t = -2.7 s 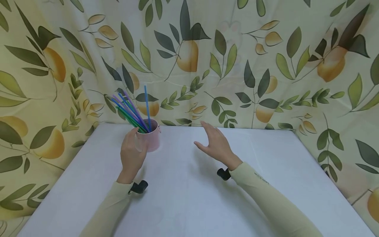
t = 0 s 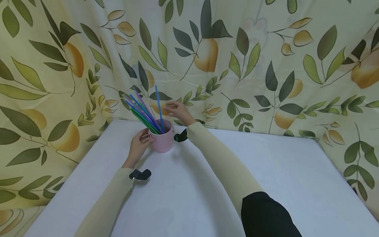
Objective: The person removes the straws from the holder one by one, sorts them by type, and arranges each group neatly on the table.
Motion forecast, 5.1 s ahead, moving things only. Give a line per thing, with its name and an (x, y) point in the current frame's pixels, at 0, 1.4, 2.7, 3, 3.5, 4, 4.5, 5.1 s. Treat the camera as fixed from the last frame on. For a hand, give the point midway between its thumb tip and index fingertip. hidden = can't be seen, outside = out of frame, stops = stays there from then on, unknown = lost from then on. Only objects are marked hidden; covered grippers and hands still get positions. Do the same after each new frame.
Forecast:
thin blue straw: (160, 111) (166, 104) (199, 96) (215, 112) (264, 131) (273, 151) (266, 159) (263, 164)
right hand: (172, 106) (172, 101) (204, 92) (219, 106) (267, 123) (277, 140) (271, 148) (268, 153)

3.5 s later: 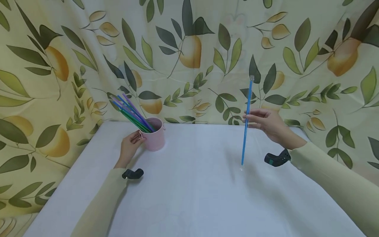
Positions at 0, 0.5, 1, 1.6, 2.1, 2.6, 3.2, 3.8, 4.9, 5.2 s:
thin blue straw: (246, 122) (257, 141) (253, 149) (251, 155) (251, 158) stops
right hand: (250, 115) (261, 131) (258, 139) (256, 145) (256, 147) (254, 148) (257, 143) (246, 123) (185, 100) (169, 102)

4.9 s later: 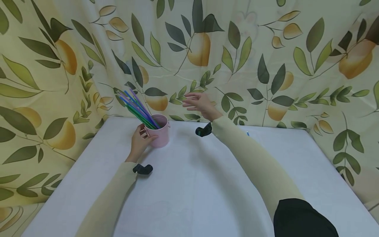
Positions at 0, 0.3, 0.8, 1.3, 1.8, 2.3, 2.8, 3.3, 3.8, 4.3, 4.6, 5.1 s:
green wrapped straw: hidden hidden hidden hidden (144, 113) (145, 114) (148, 104) (165, 85) (193, 94) (221, 113) (243, 122) (264, 134)
right hand: (191, 98) (175, 100) (157, 108) (151, 114) (149, 117) (151, 114) (154, 98) (171, 77) (199, 86) (225, 103) (248, 110) (269, 122)

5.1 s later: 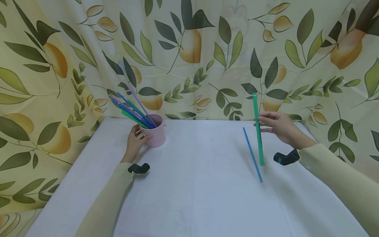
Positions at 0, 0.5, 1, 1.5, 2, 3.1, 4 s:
green wrapped straw: (258, 129) (245, 137) (227, 142) (223, 147) (223, 148) (223, 151) (222, 159)
right hand: (262, 117) (250, 125) (233, 130) (230, 135) (231, 137) (230, 139) (229, 129)

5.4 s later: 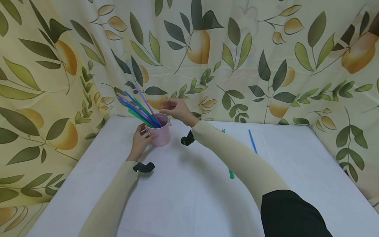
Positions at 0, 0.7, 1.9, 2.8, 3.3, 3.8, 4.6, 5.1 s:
green wrapped straw: (143, 120) (143, 119) (141, 120) (146, 102) (159, 88) (185, 100) (217, 126) (222, 139)
right hand: (167, 109) (154, 123) (152, 122) (152, 105) (162, 90) (187, 99) (220, 122) (225, 133)

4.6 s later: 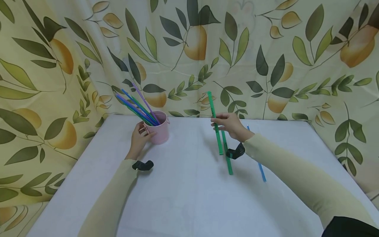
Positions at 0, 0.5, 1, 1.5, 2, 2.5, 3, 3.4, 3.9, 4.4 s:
green wrapped straw: (216, 123) (221, 136) (221, 143) (221, 146) (220, 148) (222, 148) (221, 146) stops
right hand: (218, 119) (224, 130) (225, 137) (227, 141) (227, 143) (227, 143) (229, 140) (232, 139) (230, 131) (224, 123)

